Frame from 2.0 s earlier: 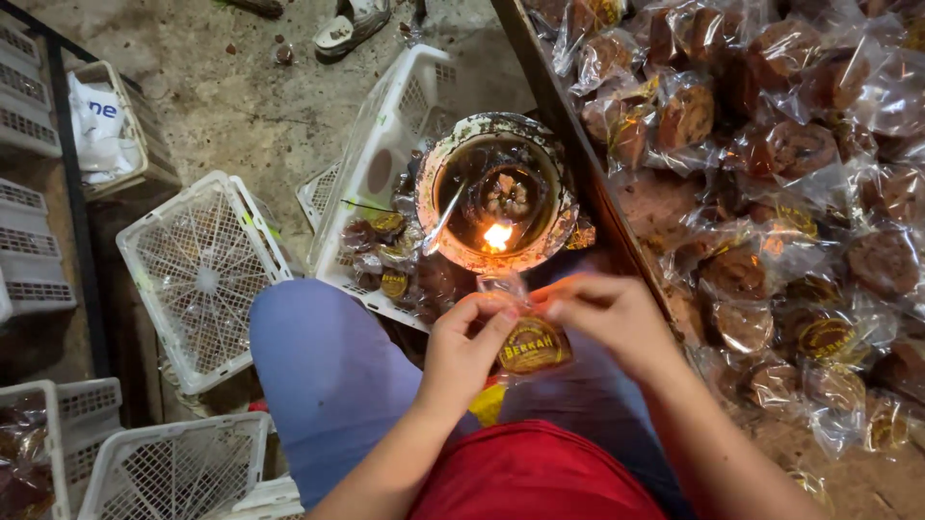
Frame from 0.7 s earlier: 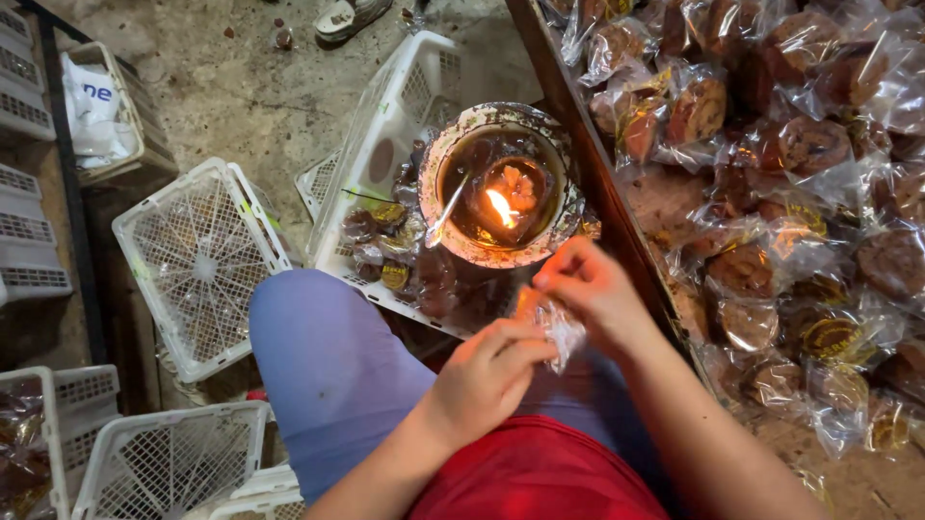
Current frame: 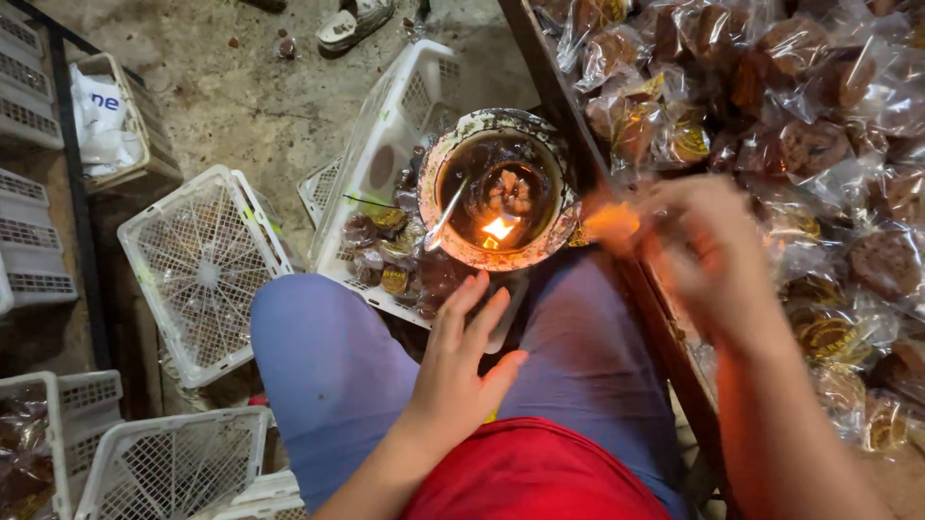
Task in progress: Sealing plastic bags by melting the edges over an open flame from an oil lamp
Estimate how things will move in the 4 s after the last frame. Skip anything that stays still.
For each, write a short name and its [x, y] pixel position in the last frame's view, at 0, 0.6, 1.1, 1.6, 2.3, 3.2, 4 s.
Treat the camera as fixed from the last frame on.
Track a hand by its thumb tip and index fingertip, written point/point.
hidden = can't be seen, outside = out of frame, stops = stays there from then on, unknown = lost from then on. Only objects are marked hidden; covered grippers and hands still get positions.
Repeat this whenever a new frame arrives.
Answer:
bagged brown sugar disc: [613, 222] [507, 338] [522, 282] [487, 315] [426, 286] hidden hidden
bagged brown sugar disc: [685, 142] [685, 142] [685, 142] [685, 142] [677, 147] [528, 355] [513, 284]
left hand: [523, 354]/[502, 296] [499, 305]/[516, 312] [539, 360]/[539, 358] [499, 328]/[469, 291] [376, 314]/[370, 289] [549, 342]/[542, 320] [481, 281]/[476, 257]
right hand: [657, 229]/[641, 219] [516, 334]/[520, 301] [529, 258]/[532, 267] [505, 319]/[494, 324] [670, 169]/[668, 150] [555, 280]/[566, 278] [525, 272]/[521, 268]

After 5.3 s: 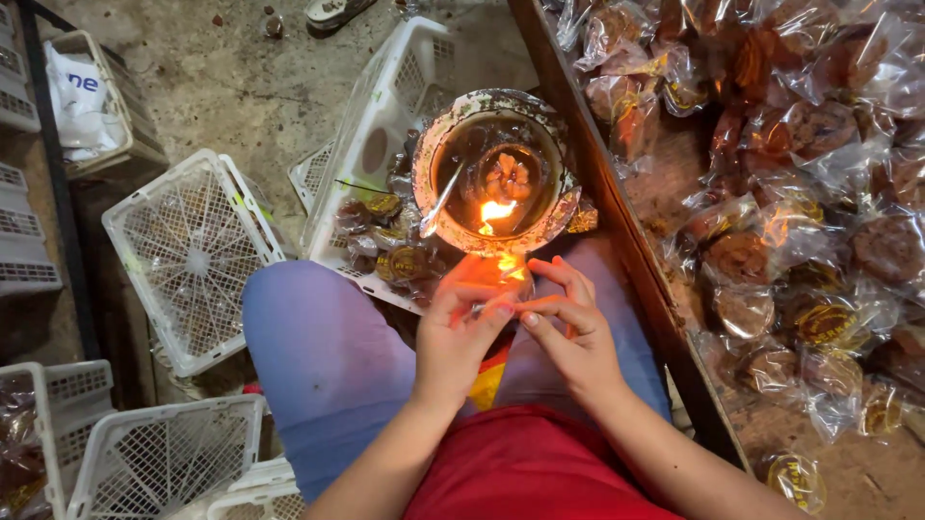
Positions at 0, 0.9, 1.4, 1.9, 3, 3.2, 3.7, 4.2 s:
bagged brown sugar disc: [504, 285] [507, 298] [500, 239] [557, 321] hidden hidden hidden hidden
bagged brown sugar disc: [715, 221] [715, 221] [715, 221] [715, 221] [533, 331] [530, 323] [523, 260] [512, 305]
left hand: [511, 307]/[498, 295] [485, 318]/[504, 280] [476, 255]/[471, 240] [548, 368]/[563, 352] [536, 321]/[529, 319] [511, 303]/[522, 310] [490, 302]/[489, 301] [508, 318]/[490, 307]
right hand: [525, 316]/[519, 313] [527, 302]/[530, 270] [520, 242]/[526, 230] [573, 261]/[557, 268] [611, 273]/[614, 279] [526, 323]/[529, 290] [523, 237]/[527, 253] [547, 304]/[550, 306]

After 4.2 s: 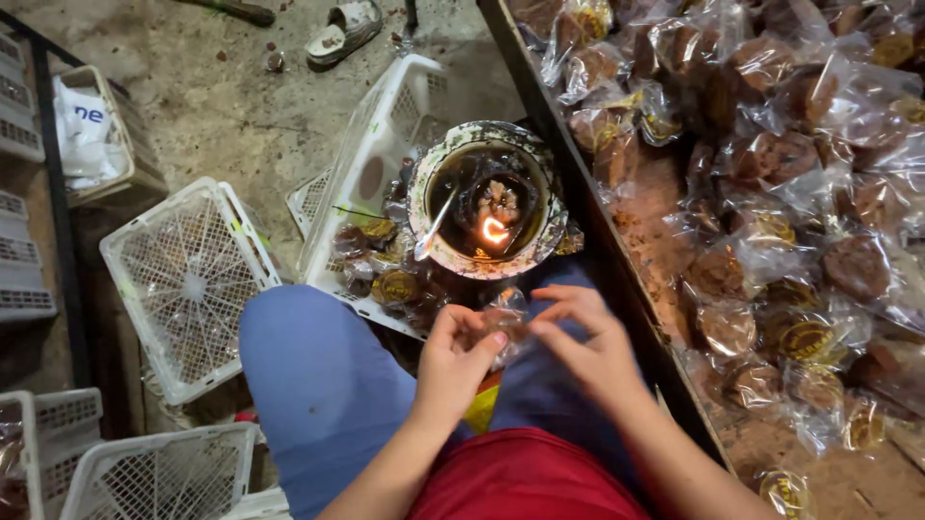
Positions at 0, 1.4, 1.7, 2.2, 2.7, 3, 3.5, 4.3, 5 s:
bagged brown sugar disc: [714, 272] [508, 298] [505, 284] [535, 333] hidden hidden hidden hidden hidden
bagged brown sugar disc: [727, 326] [727, 326] [727, 326] [727, 326] [711, 344] [671, 329] [541, 381] [502, 293] [522, 363]
left hand: [500, 339]/[483, 328] [504, 291]/[486, 275] [507, 302]/[496, 276] [529, 366]/[539, 373] [461, 383]/[472, 333] [543, 410]/[524, 321] [562, 403]/[559, 366] [469, 295]/[461, 283] [497, 393]/[518, 392]
right hand: [537, 324]/[540, 326] [512, 279]/[523, 288] [511, 255]/[520, 271] [524, 298]/[552, 297] [707, 357]/[678, 331] [671, 373]/[661, 369] [565, 386]/[558, 376] [508, 276]/[511, 279] [543, 263]/[547, 272]

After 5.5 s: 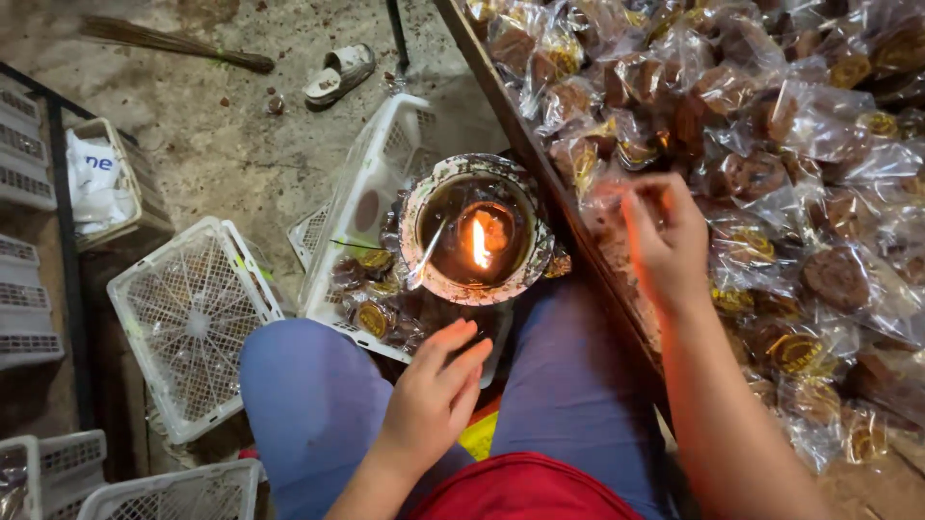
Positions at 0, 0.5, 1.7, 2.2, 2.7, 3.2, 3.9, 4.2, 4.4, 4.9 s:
bagged brown sugar disc: [607, 209] [500, 384] [490, 324] [494, 330] [483, 384] hidden hidden hidden hidden hidden
bagged brown sugar disc: [731, 299] [731, 299] [731, 299] [731, 299] [711, 299] [694, 298] [551, 400] [516, 382] [507, 390] [502, 307]
left hand: [475, 366]/[485, 341] [520, 389]/[513, 356] [489, 341]/[482, 314] [487, 351]/[494, 344] [466, 405]/[482, 378] [513, 402]/[515, 362] [573, 403]/[572, 376] [520, 339]/[515, 346] [490, 325]/[488, 334] [511, 356]/[497, 324]
right hand: [622, 202]/[626, 205] [521, 344]/[524, 338] [495, 298]/[506, 307] [497, 323]/[515, 294] [664, 282]/[657, 283] [675, 306]/[698, 262] [580, 306]/[577, 317] [514, 360]/[516, 341] [500, 366]/[498, 367] [506, 286]/[507, 300]

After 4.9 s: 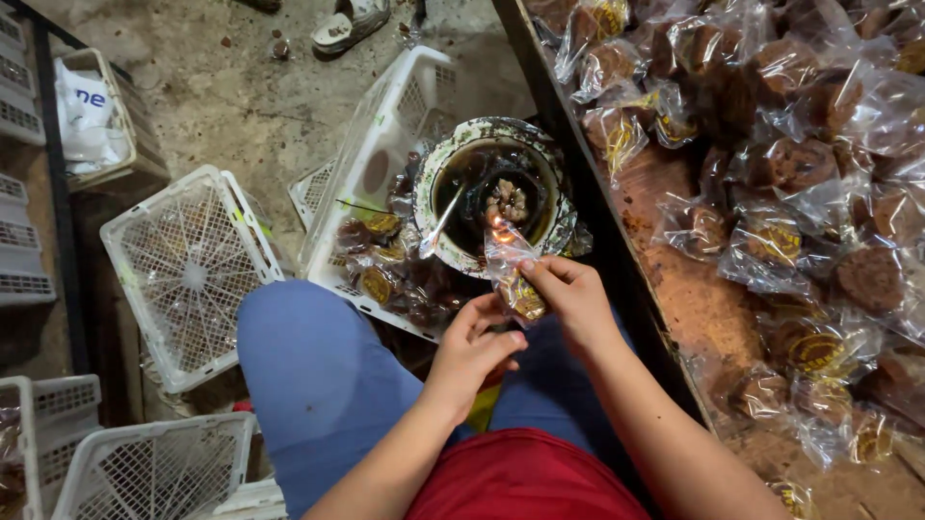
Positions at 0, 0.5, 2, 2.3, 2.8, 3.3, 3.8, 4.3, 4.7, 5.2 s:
bagged brown sugar disc: [519, 286] [494, 329] hidden hidden hidden hidden hidden hidden hidden hidden
bagged brown sugar disc: [699, 228] [699, 228] [506, 292] [496, 295] [448, 316] hidden hidden hidden hidden hidden
bagged brown sugar disc: [769, 243] [769, 243] [769, 243] [769, 243] [769, 243] [719, 267] [540, 342] [501, 285] [530, 324] hidden
bagged brown sugar disc: hidden hidden hidden hidden hidden hidden [787, 250] [787, 250] [787, 250] [811, 219]
left hand: [521, 336]/[507, 302] [496, 328]/[481, 309] [502, 299]/[482, 265] [503, 309]/[489, 274] [450, 317]/[443, 324] [461, 324]/[464, 334] [517, 306]/[517, 322] [502, 301]/[495, 270] [515, 345]/[538, 341] [457, 372]/[463, 329]
right hand: [521, 264]/[521, 278] [518, 336]/[521, 342] [515, 271]/[510, 275] [507, 283]/[505, 287] [576, 308]/[570, 300] [690, 272]/[721, 248] [504, 340]/[512, 322] [517, 252]/[527, 277] [544, 269]/[550, 273] [803, 204]/[834, 188]

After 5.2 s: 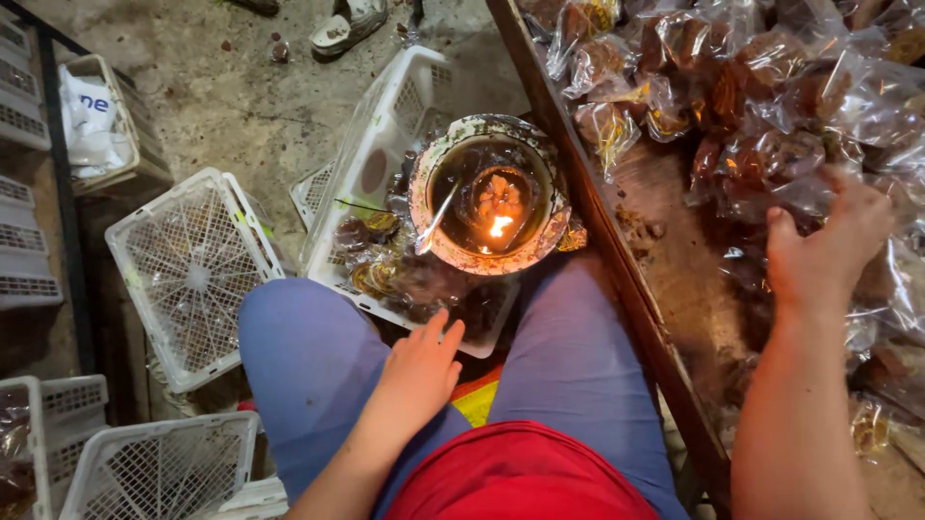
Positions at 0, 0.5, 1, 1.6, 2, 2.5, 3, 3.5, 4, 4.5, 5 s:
bagged brown sugar disc: [802, 209] [544, 334] [536, 375] [505, 284] [505, 286] [539, 336] hidden hidden hidden hidden hidden
bagged brown sugar disc: hidden [716, 214] [716, 214] [716, 214] [716, 214] [716, 214] [719, 224] [563, 345] [512, 339] [510, 288] [492, 321]
left hand: [455, 367]/[460, 325] [565, 376]/[544, 286] [556, 378]/[561, 344] [513, 299]/[494, 256] [502, 302]/[499, 270] [531, 368]/[548, 362] [481, 377]/[492, 328] [555, 370]/[554, 311] [504, 320]/[511, 313] [501, 317]/[487, 276] [485, 318]/[466, 305]
right hand: [796, 195]/[826, 178] [597, 292]/[599, 317] [548, 294]/[580, 323] [508, 264]/[515, 264] [523, 260]/[532, 263] [563, 274]/[556, 279] [724, 273]/[722, 253] [578, 344]/[579, 307] [509, 343]/[509, 318] [513, 274]/[513, 277] [515, 331]/[521, 324]

